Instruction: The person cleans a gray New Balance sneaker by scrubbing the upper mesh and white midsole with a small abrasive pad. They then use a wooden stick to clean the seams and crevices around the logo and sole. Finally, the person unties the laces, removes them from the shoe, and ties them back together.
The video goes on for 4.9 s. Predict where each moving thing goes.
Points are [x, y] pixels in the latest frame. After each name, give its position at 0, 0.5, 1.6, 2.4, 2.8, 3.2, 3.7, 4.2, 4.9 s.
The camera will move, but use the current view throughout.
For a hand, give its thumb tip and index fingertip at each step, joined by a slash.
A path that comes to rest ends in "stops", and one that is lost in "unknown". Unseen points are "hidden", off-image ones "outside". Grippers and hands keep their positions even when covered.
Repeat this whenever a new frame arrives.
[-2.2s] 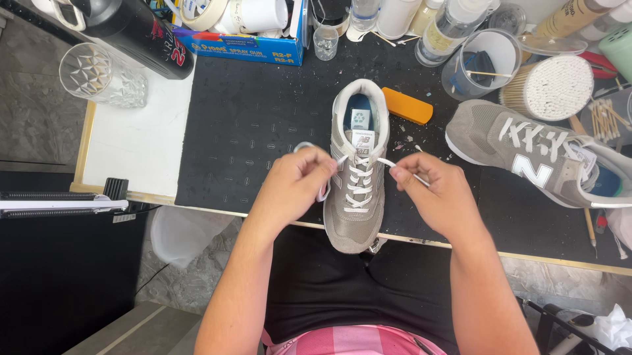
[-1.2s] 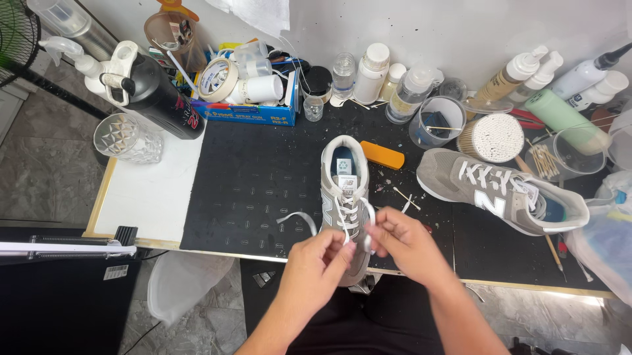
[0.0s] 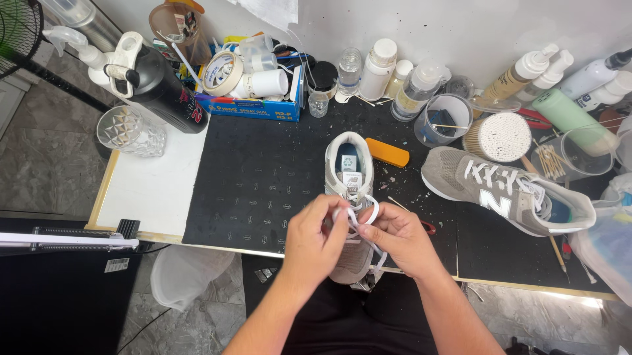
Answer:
white shoelace: [357, 214] [360, 211] [352, 205] [355, 207] [355, 206] [353, 205] [358, 200] stops
left hand: [345, 214]/[345, 209] [351, 219]/[355, 204] [292, 217]/[282, 197] [317, 212]/[314, 221] [349, 231]/[341, 227] [320, 225]/[323, 229] [360, 207]/[356, 197] [364, 201]/[363, 189] [365, 220]/[363, 207]
right hand: [364, 228]/[362, 222] [368, 215]/[368, 205] [405, 218]/[402, 210] [442, 202]/[428, 204] [405, 203]/[400, 194] [402, 194]/[401, 187] [371, 200]/[369, 191] [370, 199]/[368, 187] [370, 194]/[365, 190]

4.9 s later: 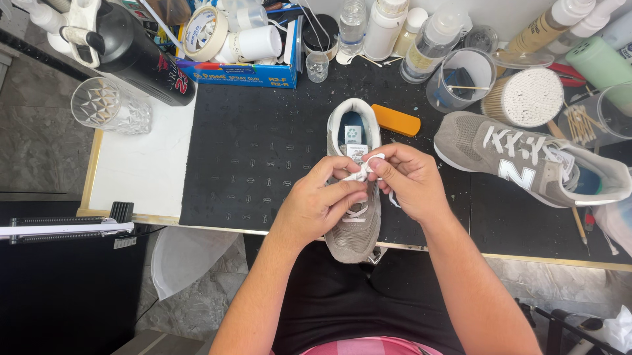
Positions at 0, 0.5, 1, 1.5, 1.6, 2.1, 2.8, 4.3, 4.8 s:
white shoelace: [362, 174] [356, 178] [358, 179] [354, 176] [354, 175] [354, 182] [354, 183] stops
left hand: [366, 196]/[364, 182] [349, 177]/[346, 162] [351, 185]/[351, 174] [297, 163]/[304, 168] [295, 163]/[302, 168] [329, 191]/[315, 186] [324, 195]/[312, 188] [337, 178]/[335, 179] [335, 177]/[337, 182]
right hand: [373, 166]/[367, 161] [365, 186]/[361, 178] [367, 183]/[365, 174] [401, 178]/[401, 174] [404, 179]/[404, 177] [386, 204]/[385, 183] [399, 183]/[386, 173] [356, 185]/[365, 179] [365, 188]/[370, 184]

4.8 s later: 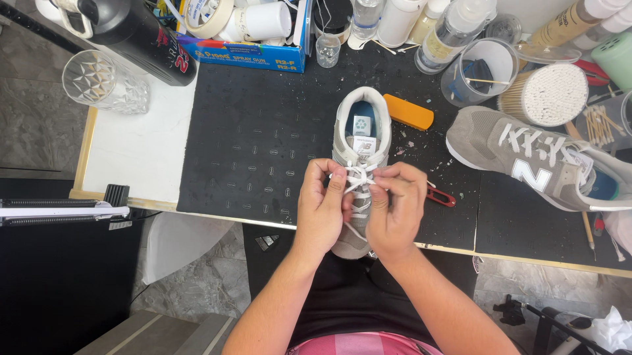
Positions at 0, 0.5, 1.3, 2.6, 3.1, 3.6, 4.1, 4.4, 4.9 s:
left hand: [343, 169]/[345, 174] [360, 172]/[354, 171] [343, 159]/[334, 164] [321, 163]/[311, 164] [316, 169]/[305, 170] [352, 179]/[349, 168] [340, 162]/[326, 164] [334, 159]/[319, 163] [339, 166]/[329, 160]
right hand: [374, 183]/[381, 179] [375, 175]/[379, 170] [375, 170]/[383, 168] [395, 180]/[400, 173] [402, 178]/[407, 173] [365, 185]/[370, 173] [390, 163]/[396, 161] [391, 166]/[398, 160] [384, 167]/[387, 163]

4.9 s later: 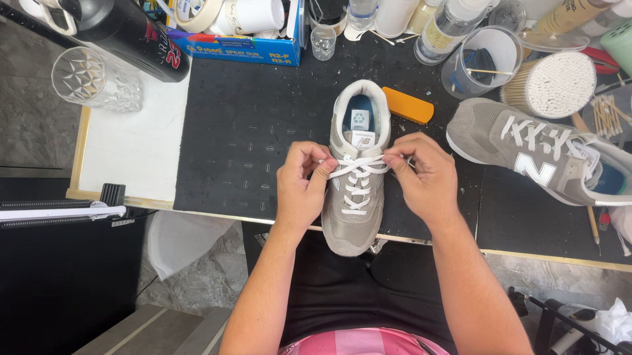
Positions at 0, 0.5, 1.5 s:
white shoelace: [357, 169] [360, 168] [371, 147]
left hand: [336, 160]/[325, 154] [335, 199]/[328, 192] [362, 119]/[364, 111]
right hand: [382, 160]/[385, 157] [386, 197]/[391, 189] [382, 174]/[388, 161]

